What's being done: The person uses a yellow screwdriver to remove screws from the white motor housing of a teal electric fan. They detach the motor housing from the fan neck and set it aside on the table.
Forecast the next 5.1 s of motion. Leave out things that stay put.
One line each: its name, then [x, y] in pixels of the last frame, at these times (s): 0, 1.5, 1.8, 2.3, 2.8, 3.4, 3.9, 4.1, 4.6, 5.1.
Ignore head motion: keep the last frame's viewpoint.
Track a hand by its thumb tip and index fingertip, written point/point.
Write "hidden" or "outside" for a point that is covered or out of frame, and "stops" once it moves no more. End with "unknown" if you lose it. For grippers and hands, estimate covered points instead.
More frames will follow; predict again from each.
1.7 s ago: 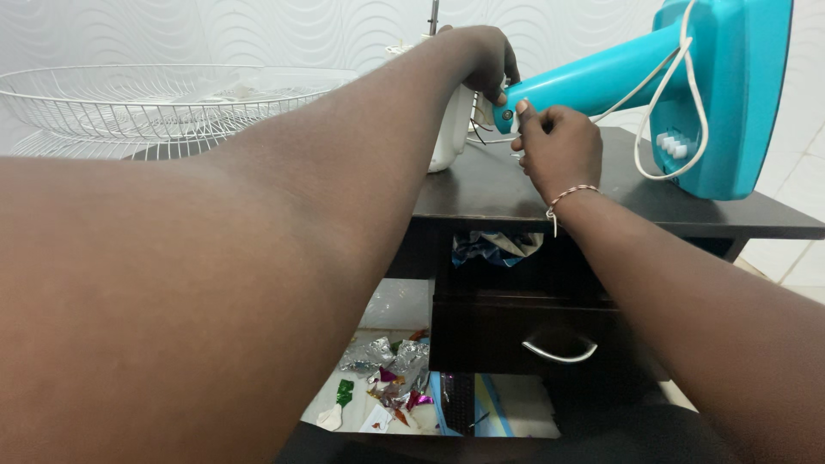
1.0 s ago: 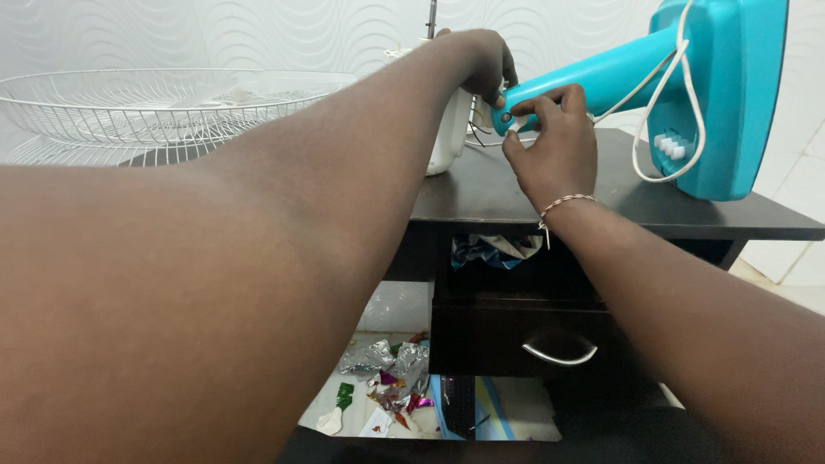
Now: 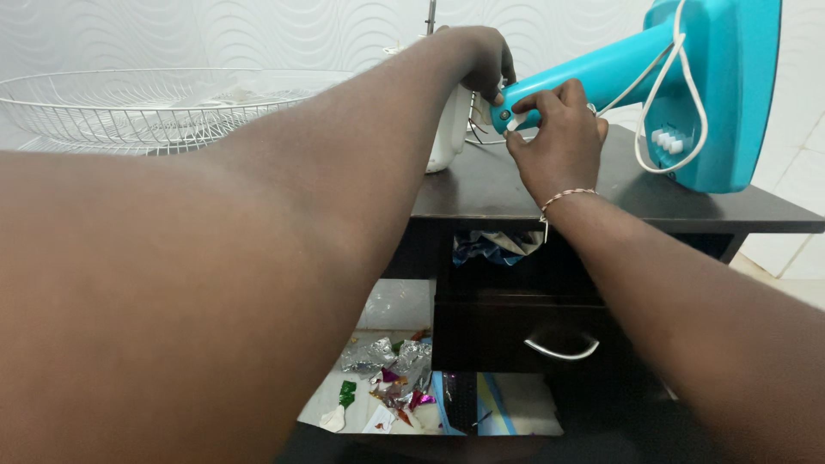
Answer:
left hand: [491, 106]/[506, 84] [486, 102]/[503, 81] [487, 101]/[503, 80] [487, 104]/[503, 81] [486, 102]/[501, 80] [484, 103]/[502, 77] [495, 17]/[482, 30] [483, 16]/[479, 20] [433, 114]/[452, 73] [457, 128]/[456, 115]
right hand: [508, 139]/[519, 118] [503, 108]/[515, 142] [511, 107]/[490, 130] [502, 128]/[519, 103] [519, 102]/[516, 112] [497, 125]/[521, 106] [506, 103]/[529, 109] [520, 90]/[546, 104] [566, 70]/[576, 105] [559, 74]/[550, 96]

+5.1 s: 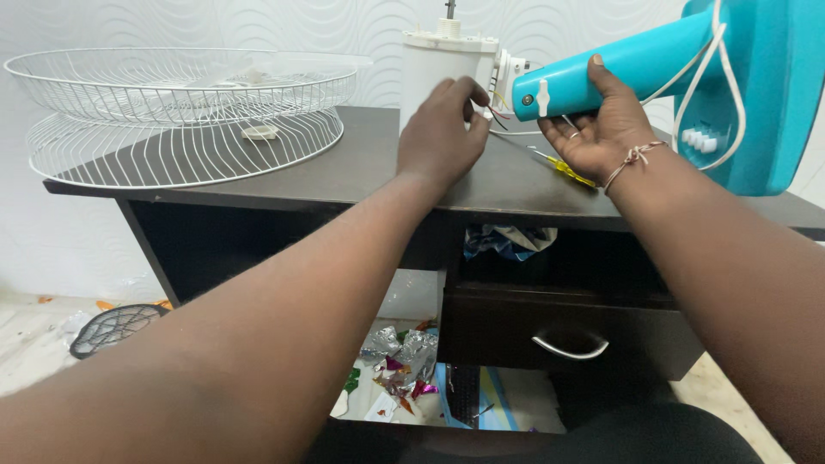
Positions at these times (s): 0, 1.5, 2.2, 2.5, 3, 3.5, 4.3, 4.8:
teal table fan with white motor housing: [628, 66] [630, 67] [623, 73] [621, 84] [603, 94] [601, 87] [597, 65] [579, 70]
left hand: [480, 114]/[480, 101] [474, 28]/[388, 3] [443, 88]/[387, 38] [427, 145]/[388, 85] [444, 162]/[402, 116] [486, 165]/[445, 135] [524, 165]/[495, 126] [532, 169]/[499, 131]
right hand: [592, 60]/[578, 85] [721, 74]/[815, 28] [731, 110]/[788, 73] [717, 131]/[789, 86] [692, 114]/[761, 86] [669, 110]/[741, 85] [551, 74]/[582, 131] [538, 84]/[529, 111]

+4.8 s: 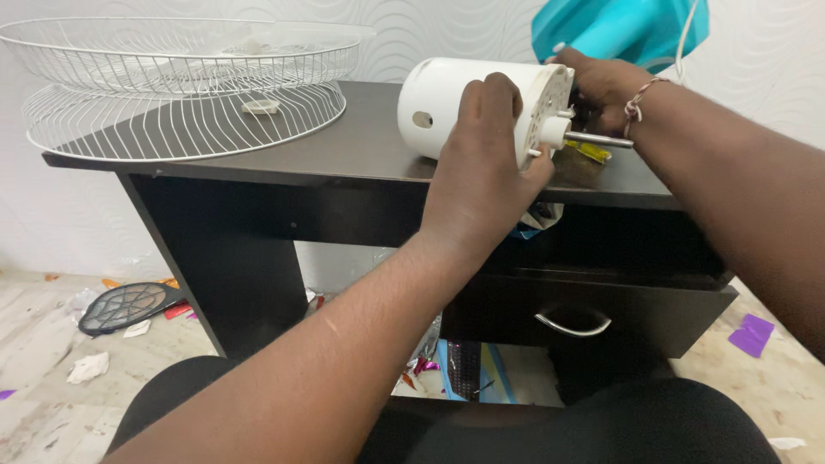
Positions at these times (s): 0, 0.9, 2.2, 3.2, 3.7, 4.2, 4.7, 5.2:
teal table fan with white motor housing: [597, 40] [502, 42] [535, 51] [537, 47] [510, 52] [504, 61] stops
left hand: [546, 147]/[513, 105] [568, 160]/[543, 111] [541, 128]/[474, 102] [548, 49]/[551, 72] [552, 65]/[546, 76] [561, 66]/[554, 76] [569, 65]/[549, 81] [566, 59]/[545, 83]
right hand: [550, 58]/[540, 87] [507, 54]/[500, 88] [547, 144]/[680, 105] [637, 162]/[742, 81] [715, 157]/[758, 80] [759, 118]/[748, 63] [756, 65]/[735, 37] [640, 92]/[625, 56]

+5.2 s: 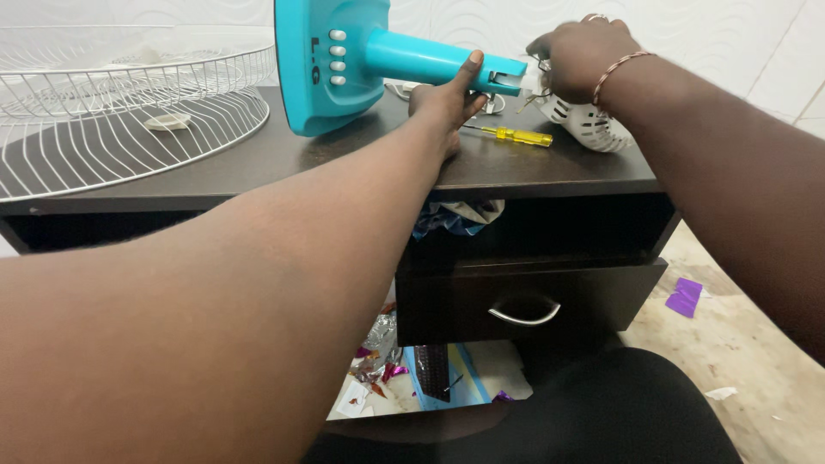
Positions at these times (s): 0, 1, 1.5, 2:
left hand: [479, 54]/[464, 78] [512, 81]/[495, 100] [530, 114]/[517, 107] [543, 102]/[535, 110]
right hand: [550, 82]/[534, 49] [557, 101]/[557, 97] [563, 101]/[555, 100] [554, 105]/[557, 99]

